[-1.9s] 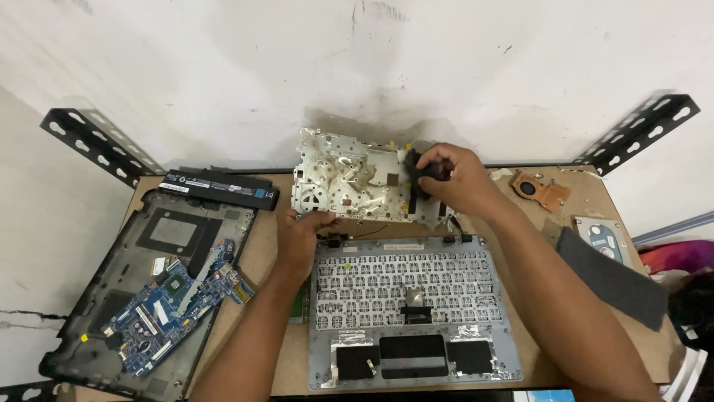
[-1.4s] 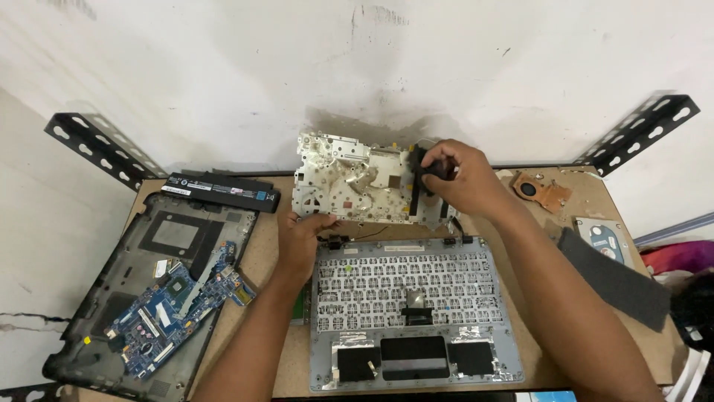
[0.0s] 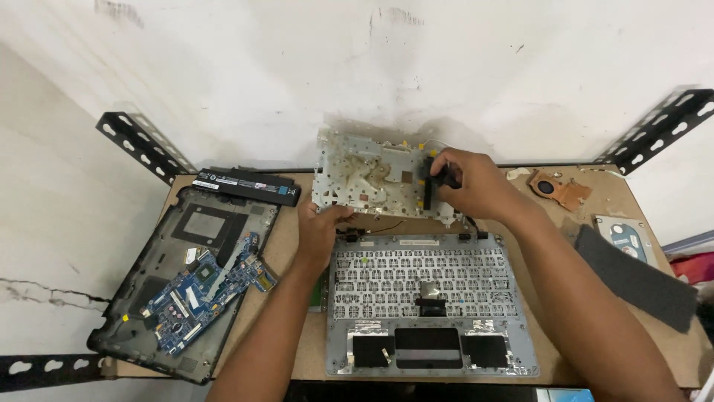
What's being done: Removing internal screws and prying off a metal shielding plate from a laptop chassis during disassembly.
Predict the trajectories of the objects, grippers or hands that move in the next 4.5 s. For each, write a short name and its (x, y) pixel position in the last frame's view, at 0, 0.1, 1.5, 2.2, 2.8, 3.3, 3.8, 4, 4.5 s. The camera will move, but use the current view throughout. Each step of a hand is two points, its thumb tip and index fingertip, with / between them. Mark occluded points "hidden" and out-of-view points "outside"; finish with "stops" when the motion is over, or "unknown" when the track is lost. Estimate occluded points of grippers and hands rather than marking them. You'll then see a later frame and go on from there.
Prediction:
small black foam sponge: (440, 176) (437, 176) (424, 194) (416, 195) (405, 201) (391, 204) (394, 203) (398, 207) (405, 194)
left hand: (354, 205)/(325, 192) (354, 208)/(344, 188) (355, 203)/(346, 189) (359, 200)/(348, 196) (356, 200)/(343, 185) (360, 200)/(336, 179) (355, 202)/(344, 179) (352, 201)/(352, 188) (343, 200)/(353, 174)
right hand: (446, 193)/(438, 182) (444, 193)/(435, 181) (432, 203)/(424, 195) (418, 203)/(412, 193) (410, 208)/(397, 194) (392, 212)/(379, 207) (392, 221)/(385, 202) (393, 216)/(391, 200) (406, 197)/(404, 199)

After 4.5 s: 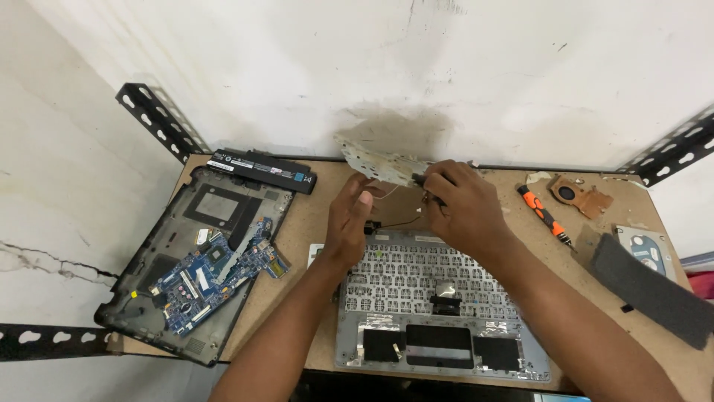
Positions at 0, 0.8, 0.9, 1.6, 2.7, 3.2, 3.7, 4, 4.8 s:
perforated silver metal shielding plate: (397, 169) (437, 139) (445, 135) (448, 123) (428, 118) (400, 127) (385, 162) (383, 168) (384, 178)
small black foam sponge: (430, 190) (502, 163) (505, 159) (517, 141) (456, 167) (455, 162) (444, 180) (444, 179) (438, 187)
left hand: (366, 191)/(376, 166) (389, 118)/(388, 100) (396, 103)/(405, 104) (409, 117)/(411, 116) (414, 123)/(419, 113) (369, 139)/(369, 105) (352, 179)/(338, 163) (287, 169)/(322, 165) (310, 182)/(326, 162)
right hand: (429, 193)/(428, 195) (469, 155)/(485, 163) (472, 154)/(492, 158) (489, 151)/(502, 126) (456, 170)/(461, 159) (452, 168)/(459, 144) (442, 175)/(442, 159) (441, 172)/(438, 163) (441, 182)/(436, 167)

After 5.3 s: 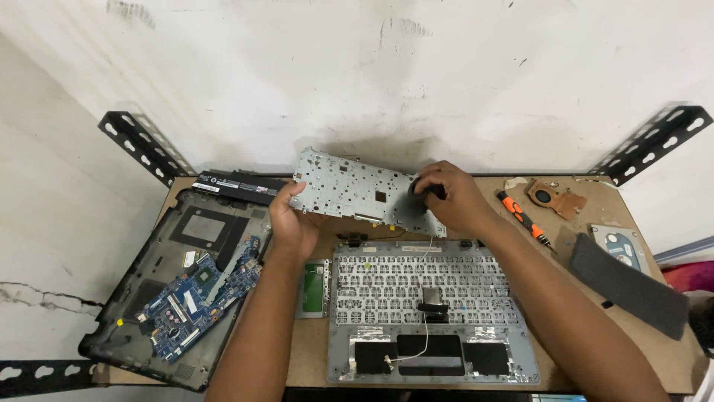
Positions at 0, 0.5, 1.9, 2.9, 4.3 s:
small black foam sponge: (424, 193) (407, 201) (419, 201) (426, 200) (413, 203)
left hand: (298, 188)/(307, 175) (301, 196)/(302, 183) (324, 197)/(284, 183) stops
right hand: (431, 191)/(415, 189) (407, 213)/(409, 210) (417, 201)/(413, 195) (423, 204)/(421, 199) (410, 208)/(406, 205)

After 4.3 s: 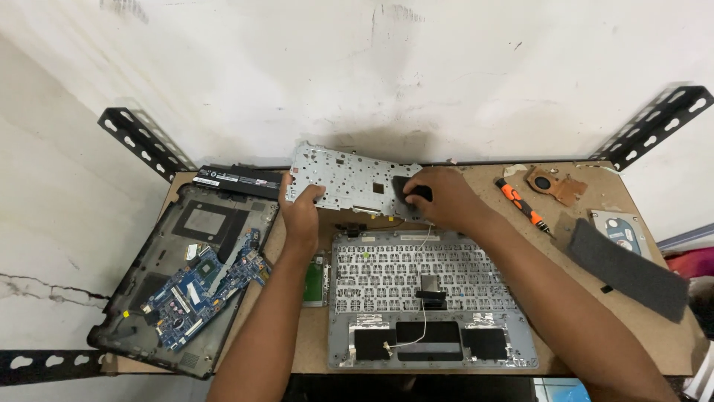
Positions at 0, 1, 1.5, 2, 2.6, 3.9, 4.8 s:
small black foam sponge: (411, 191) (403, 194) (414, 196) (415, 199) (421, 196) (410, 199) (397, 204)
right hand: (408, 196)/(404, 193) (405, 204)/(398, 191) (408, 196)/(405, 189) (410, 205)/(407, 199) (417, 206)/(411, 199) (415, 209)/(403, 197) (398, 212)/(394, 206)

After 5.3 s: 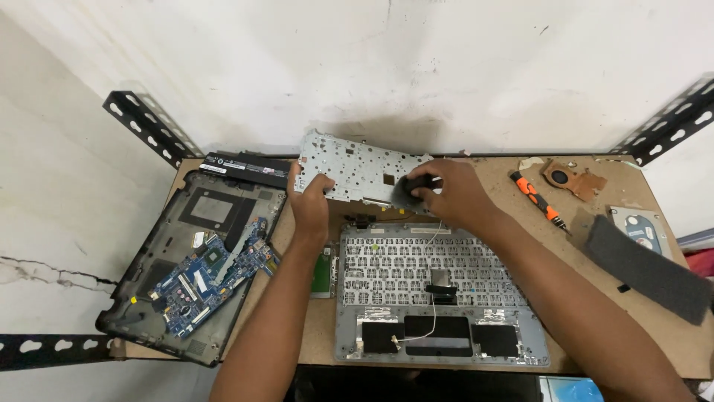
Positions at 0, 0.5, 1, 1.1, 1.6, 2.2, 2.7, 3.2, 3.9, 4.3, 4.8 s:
small black foam sponge: (415, 186) (407, 194) (411, 194) (406, 197) (410, 193) (405, 192) (416, 186) (419, 182) (404, 190) (434, 175) (445, 193)
right hand: (416, 192)/(409, 179) (408, 199)/(400, 188) (413, 197)/(403, 186) (402, 199)/(397, 194) (411, 197)/(404, 184) (409, 198)/(403, 191) (416, 190)/(412, 180) (424, 185)/(420, 176) (407, 196)/(402, 185) (434, 179)/(433, 171) (445, 201)/(446, 194)

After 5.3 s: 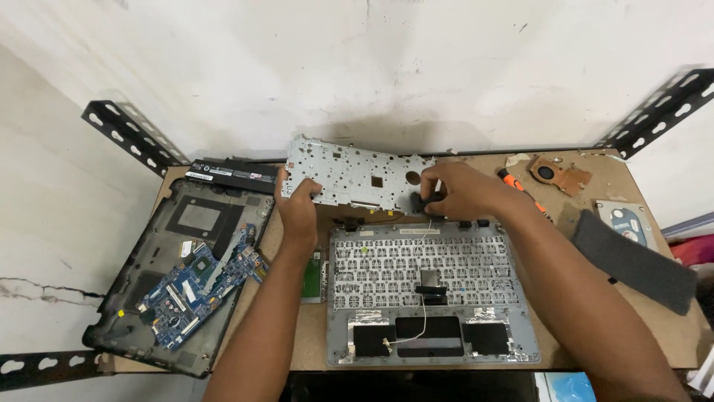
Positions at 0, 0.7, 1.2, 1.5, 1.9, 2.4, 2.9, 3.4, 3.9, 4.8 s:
small black foam sponge: (427, 201) (432, 198) (420, 198) (432, 185) (431, 182) (434, 187) (437, 185) (404, 187) (427, 166) (420, 199)
right hand: (431, 209)/(430, 203) (436, 202)/(433, 197) (421, 201)/(418, 194) (427, 193)/(426, 185) (428, 191)/(424, 183) (430, 195)/(428, 188) (436, 193)/(434, 188) (405, 196)/(393, 177) (426, 171)/(420, 160) (426, 208)/(418, 201)

